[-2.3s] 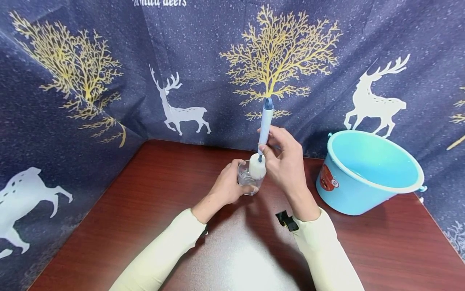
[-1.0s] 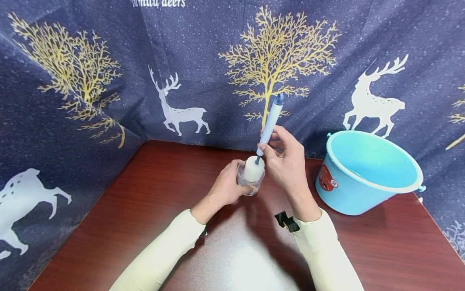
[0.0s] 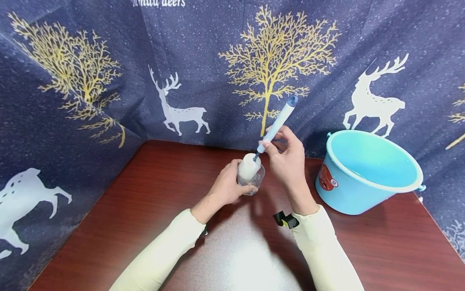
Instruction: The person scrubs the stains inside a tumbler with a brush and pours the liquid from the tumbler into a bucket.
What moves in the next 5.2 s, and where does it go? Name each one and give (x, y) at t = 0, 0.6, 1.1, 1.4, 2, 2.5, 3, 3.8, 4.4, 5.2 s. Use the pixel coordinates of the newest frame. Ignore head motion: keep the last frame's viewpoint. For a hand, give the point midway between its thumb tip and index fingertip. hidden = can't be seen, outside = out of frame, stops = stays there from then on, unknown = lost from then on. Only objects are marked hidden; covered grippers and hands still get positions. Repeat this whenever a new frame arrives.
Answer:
sponge brush with light blue handle: (268, 139) (266, 140) (261, 141) (259, 142) (259, 142) (260, 141) (262, 140) stops
right hand: (264, 136) (261, 137) (257, 140) (255, 141) (254, 140) (254, 139) (257, 138) stops

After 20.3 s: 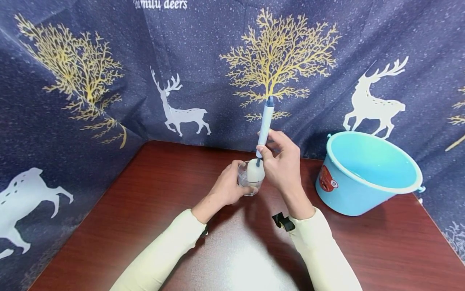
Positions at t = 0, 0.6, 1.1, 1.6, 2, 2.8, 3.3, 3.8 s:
sponge brush with light blue handle: (262, 142) (262, 142) (265, 142) (265, 142) (265, 141) (264, 141) (271, 137) (282, 134)
right hand: (257, 139) (257, 140) (259, 138) (261, 138) (260, 137) (259, 137) (267, 133) (279, 129)

